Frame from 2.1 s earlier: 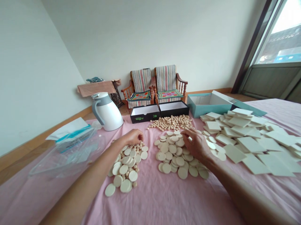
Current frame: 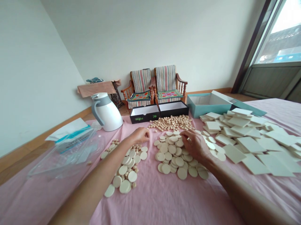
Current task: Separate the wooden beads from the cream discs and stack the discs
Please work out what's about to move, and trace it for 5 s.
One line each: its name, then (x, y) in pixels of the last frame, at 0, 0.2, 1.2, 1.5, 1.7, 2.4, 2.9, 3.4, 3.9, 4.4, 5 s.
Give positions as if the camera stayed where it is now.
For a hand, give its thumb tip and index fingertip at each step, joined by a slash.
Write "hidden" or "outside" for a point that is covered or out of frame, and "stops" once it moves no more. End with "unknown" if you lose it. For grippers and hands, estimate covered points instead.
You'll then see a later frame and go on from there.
left hand: (147, 139)/(149, 139) (153, 130)/(155, 128) (141, 144)/(144, 145) (152, 130)/(155, 128) (151, 127)/(154, 125) (128, 146)/(132, 146) (127, 148)/(131, 147) (128, 149)/(131, 149) (127, 148)/(130, 147) (127, 148)/(130, 148) (124, 146)/(127, 145)
right hand: (185, 137)/(180, 137) (185, 136)/(181, 137) (184, 137)/(180, 137) (184, 137)/(180, 137) (184, 136)/(181, 137) (176, 139)/(173, 139) (144, 142)/(138, 144) (157, 131)/(154, 132) (147, 145)/(142, 147) (146, 141)/(142, 141) (141, 146)/(136, 144)

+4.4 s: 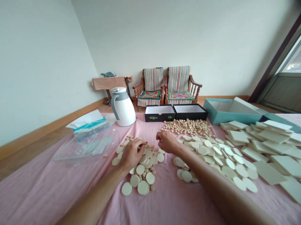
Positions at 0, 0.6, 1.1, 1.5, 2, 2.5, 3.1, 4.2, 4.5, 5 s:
cream disc: (160, 157) (160, 157) (160, 157) (160, 157) (160, 157) (160, 157) (160, 157) (169, 149) (193, 138) hidden
left hand: (143, 146)/(147, 146) (141, 143)/(143, 143) (143, 147)/(147, 146) (144, 147)/(147, 146) (144, 147)/(146, 147) (144, 147)/(147, 148) (164, 148)/(166, 148) (169, 153)/(172, 149) (192, 143)/(194, 136) (158, 157)/(159, 154)
right hand: (163, 142)/(158, 141) (157, 146)/(151, 143) (177, 129)/(173, 128) (155, 148)/(151, 147) (175, 129)/(171, 128) (183, 156)/(180, 158) (202, 153)/(195, 150) (220, 142)/(214, 140) stops

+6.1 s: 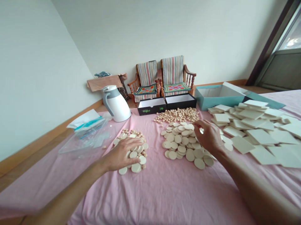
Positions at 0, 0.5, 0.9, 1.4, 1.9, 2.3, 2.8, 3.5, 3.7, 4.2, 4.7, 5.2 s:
small wooden bead: (143, 167) (148, 163) (153, 159) stops
cream disc: (142, 160) (148, 154) (155, 145) stops
cream disc: (136, 167) (141, 160) (148, 144) (148, 142) stops
left hand: (140, 161)/(144, 144) (146, 167)/(151, 146) (153, 148)/(156, 136) (154, 143)/(156, 136) (149, 138)/(151, 136) (146, 137)/(148, 136) (144, 137)/(147, 135) (144, 137)/(146, 137) (144, 137)/(147, 135) (144, 138)/(148, 135) (144, 137)/(146, 137) (144, 137)/(146, 136)
right hand: (196, 127)/(193, 126) (195, 128)/(192, 127) (195, 128)/(191, 127) (180, 136)/(175, 137) (161, 142)/(159, 142) (179, 111)/(175, 111) (153, 138)/(151, 136) (167, 118)/(164, 116) (157, 127)/(153, 127) (151, 130)/(149, 129) (154, 133)/(150, 134) (161, 127)/(158, 126)

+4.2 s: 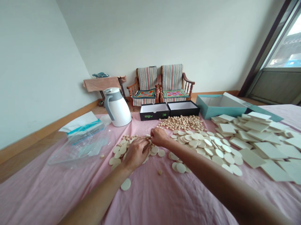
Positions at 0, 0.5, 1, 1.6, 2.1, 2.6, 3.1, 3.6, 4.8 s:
right hand: (155, 137)/(153, 136) (159, 141)/(155, 141) (167, 134)/(162, 133) (153, 143)/(151, 141) (168, 127)/(164, 124) (166, 132)/(161, 131) (153, 146)/(149, 146) (162, 148)/(157, 147) (187, 150)/(182, 150)

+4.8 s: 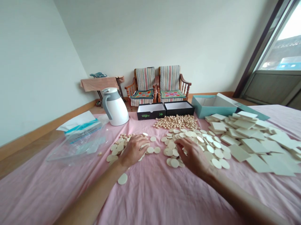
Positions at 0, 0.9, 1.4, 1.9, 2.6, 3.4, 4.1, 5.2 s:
cream disc: (157, 150) (168, 152) hidden hidden hidden hidden hidden hidden
cream disc: (150, 150) (161, 145) (167, 143) hidden hidden hidden hidden hidden
left hand: (148, 145)/(151, 143) (165, 146)/(168, 144) (168, 146)/(170, 141) (154, 140)/(157, 138) (157, 135)/(158, 132) (152, 136)/(153, 137) (170, 137)/(172, 132) (156, 142)/(158, 140)
right hand: (180, 146)/(176, 147) (200, 134)/(196, 133) (199, 135)/(195, 134) stops

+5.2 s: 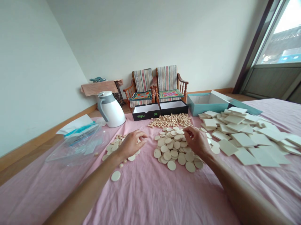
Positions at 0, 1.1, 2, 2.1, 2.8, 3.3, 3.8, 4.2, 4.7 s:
left hand: (146, 141)/(149, 139) (137, 152)/(140, 149) (147, 143)/(151, 142) (140, 148)/(142, 149) (154, 147)/(157, 142) (138, 148)/(140, 147) (152, 145)/(155, 141) (141, 144)/(146, 146) (146, 135)/(149, 134)

